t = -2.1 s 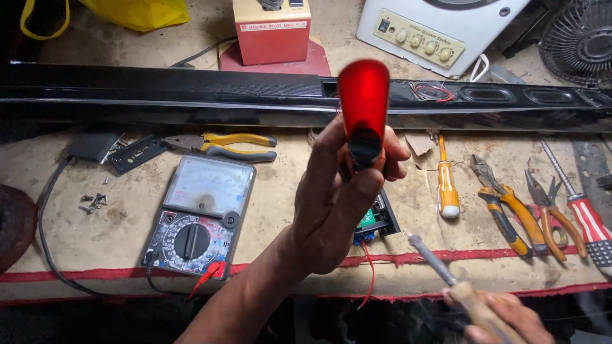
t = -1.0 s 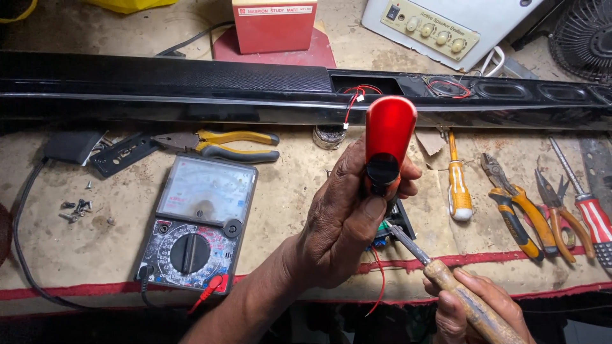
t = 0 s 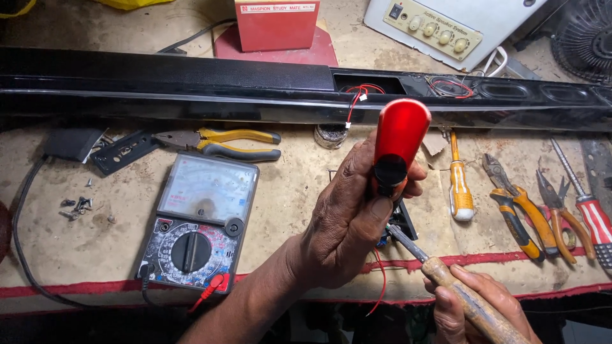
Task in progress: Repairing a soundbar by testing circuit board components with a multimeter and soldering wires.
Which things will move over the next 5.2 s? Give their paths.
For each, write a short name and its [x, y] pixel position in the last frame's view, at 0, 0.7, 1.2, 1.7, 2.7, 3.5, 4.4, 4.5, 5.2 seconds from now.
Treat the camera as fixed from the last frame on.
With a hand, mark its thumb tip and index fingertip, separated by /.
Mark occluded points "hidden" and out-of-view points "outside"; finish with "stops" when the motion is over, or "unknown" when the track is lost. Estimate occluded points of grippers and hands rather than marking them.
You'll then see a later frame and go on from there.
wooden-handled soldering iron: [436, 270] [438, 269] [439, 269] [438, 269] [437, 269] [437, 275] [435, 280] [432, 280] [429, 283]
left hand: [391, 190]/[412, 156] [396, 189]/[410, 143] [393, 192]/[410, 143] [395, 192]/[412, 142] [392, 195]/[410, 146] [391, 199]/[412, 155] [392, 201]/[412, 148] [392, 202]/[411, 147] [393, 201]/[408, 139]
right hand: [445, 288]/[454, 267] [450, 289]/[459, 264] [451, 286]/[458, 265] [450, 289]/[458, 266] [447, 282]/[454, 265] [444, 296]/[459, 278] [436, 308]/[448, 285] [435, 307]/[447, 285] [422, 311]/[436, 289]

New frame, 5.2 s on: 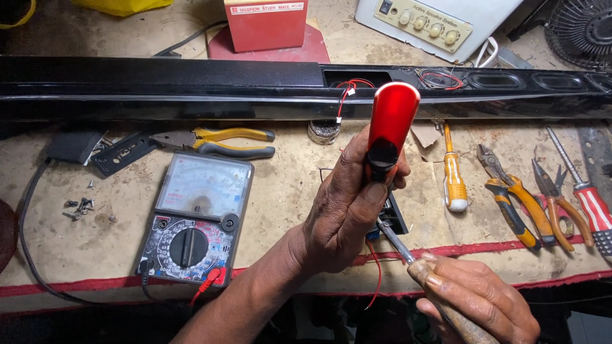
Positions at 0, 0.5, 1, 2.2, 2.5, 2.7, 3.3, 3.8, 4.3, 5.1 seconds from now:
red desoldering pump: [384, 150] [376, 149] [374, 151] [384, 153] [385, 152] [384, 153] [346, 147] [356, 148] [367, 151] [374, 153]
wooden-handled soldering iron: [421, 272] [446, 277] [427, 275] [428, 271] [427, 272] [427, 273] [430, 268] stops
left hand: [377, 190]/[392, 130] [371, 188]/[394, 149] [369, 189]/[393, 151] [377, 189]/[394, 131] [376, 191]/[392, 129] [375, 192]/[393, 130] [351, 180]/[377, 148] [360, 180]/[383, 147] [367, 186]/[391, 155] [370, 187]/[397, 158]
right hand: [414, 300]/[428, 278] [440, 308]/[463, 285] [427, 296]/[445, 278] [433, 298]/[446, 276] [430, 300]/[443, 278] [433, 303]/[447, 279] [433, 285]/[446, 269] [434, 281]/[446, 264] stops

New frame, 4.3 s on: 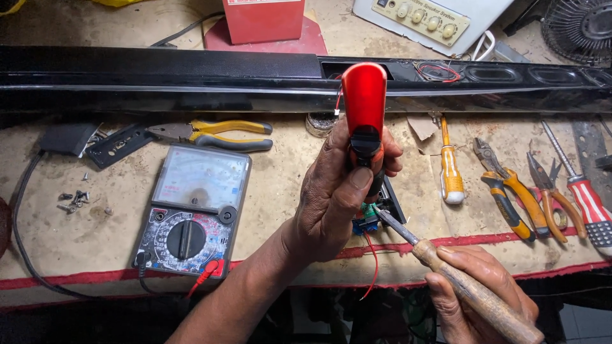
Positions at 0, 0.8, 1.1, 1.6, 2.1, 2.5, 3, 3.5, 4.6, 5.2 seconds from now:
red desoldering pump: [365, 140] [372, 143] [379, 145] [336, 137] [316, 130] [309, 132] [287, 151] [306, 147] [303, 130] [294, 132]
wooden-handled soldering iron: [428, 254] [426, 254] [427, 255] [445, 273] [431, 256] [495, 247] [510, 211] [571, 257] [495, 180] [442, 77]
left hand: [365, 174]/[389, 145] [369, 175]/[396, 147] [374, 179]/[397, 142] [348, 167]/[357, 100] [316, 153]/[323, 80] [303, 129]/[316, 76] [316, 146]/[307, 129] [308, 145]/[320, 140] [327, 117]/[331, 119] [323, 128]/[324, 128]
right hand: [432, 272]/[443, 252] [430, 274]/[439, 253] [429, 273]/[437, 256] [451, 298]/[470, 273] [434, 277]/[449, 258] [508, 271]/[531, 249] [507, 235]/[541, 216] [586, 283]/[603, 265] [440, 200]/[485, 170] [398, 128]/[428, 75]

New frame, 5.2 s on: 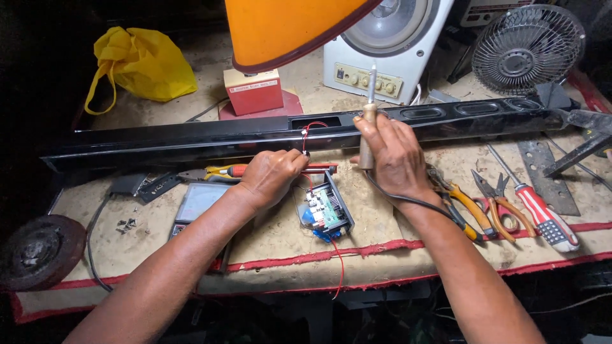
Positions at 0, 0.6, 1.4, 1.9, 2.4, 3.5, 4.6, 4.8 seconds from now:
red desoldering pump: [277, 169] [280, 170] [312, 167] [331, 181] [297, 199] [271, 202] [270, 215] [264, 194]
wooden-handled soldering iron: [369, 119] [360, 115] [374, 146] [384, 154] [400, 191] [414, 211] [396, 289] [392, 285]
round tin of metal wool: [303, 162] [303, 162] [340, 159] [357, 174] [368, 202] [361, 200] stops
left hand: [299, 164]/[299, 164] [295, 171]/[298, 168] [330, 176]/[326, 165] [344, 188]/[341, 182] [322, 215]/[305, 200] [265, 215]/[285, 218] [260, 214]/[281, 220] [250, 193]/[277, 191]
right hand: [350, 158]/[356, 119] [357, 134]/[346, 113] [353, 176]/[363, 147] [360, 197]/[378, 156] [375, 217]/[393, 192] [414, 211]/[420, 204] [396, 322]/[409, 288] [392, 311]/[407, 285]

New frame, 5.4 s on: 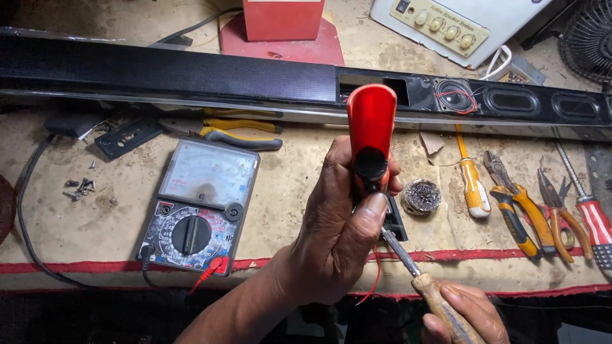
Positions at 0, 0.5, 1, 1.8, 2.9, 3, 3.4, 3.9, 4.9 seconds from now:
red desoldering pump: [371, 161] [368, 156] [366, 156] [368, 156] [372, 155] [372, 154] [375, 156] [378, 156] [447, 197]
wooden-handled soldering iron: [427, 286] [422, 278] [425, 276] [421, 278] [426, 277] [425, 277] [424, 278] [422, 278] [434, 305]
left hand: [375, 202]/[387, 165] [367, 192]/[387, 163] [366, 192]/[385, 163] [367, 193]/[386, 160] [370, 190]/[388, 160] [369, 191]/[388, 158] [371, 192]/[390, 163] [375, 192]/[393, 165] [411, 216]/[444, 173]
right hand: [425, 313]/[445, 289] [424, 304]/[442, 282] [434, 300]/[445, 277] [422, 306]/[440, 280] [435, 302]/[448, 277] [433, 303]/[446, 278] [431, 308]/[445, 280] [426, 313]/[443, 281] outside/[452, 311]

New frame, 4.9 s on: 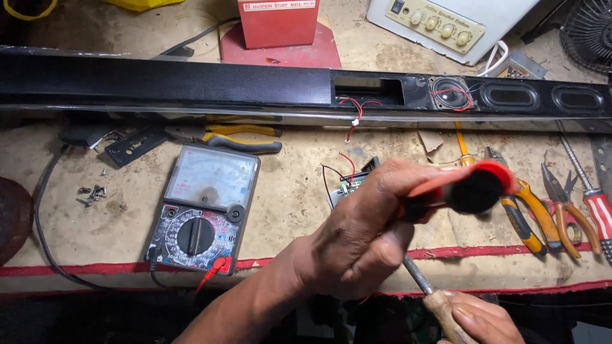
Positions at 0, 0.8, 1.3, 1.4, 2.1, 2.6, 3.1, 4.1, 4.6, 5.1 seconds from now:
red desoldering pump: [440, 196] [343, 197] [345, 193] [347, 192] [356, 183] [370, 174] [374, 167] [414, 171] [456, 214] [319, 215]
wooden-handled soldering iron: [438, 304] [420, 284] [430, 288] [427, 288] [420, 286] [421, 286] [421, 284] [418, 283] [428, 305] [423, 290]
left hand: [405, 215]/[435, 172] [346, 230]/[372, 174] [343, 228]/[373, 170] [345, 226]/[373, 170] [357, 218]/[382, 160] [372, 206]/[393, 152] [380, 193]/[397, 150] [399, 202]/[425, 171] [425, 230]/[473, 194] [289, 236]/[365, 219]
right hand: outside/[457, 310] [419, 314]/[439, 287] [424, 320]/[448, 293] [422, 319]/[446, 291] [417, 317]/[440, 289] [419, 316]/[439, 290] [422, 312]/[441, 289] [414, 314]/[435, 288] outside/[447, 309] [421, 322]/[443, 295]

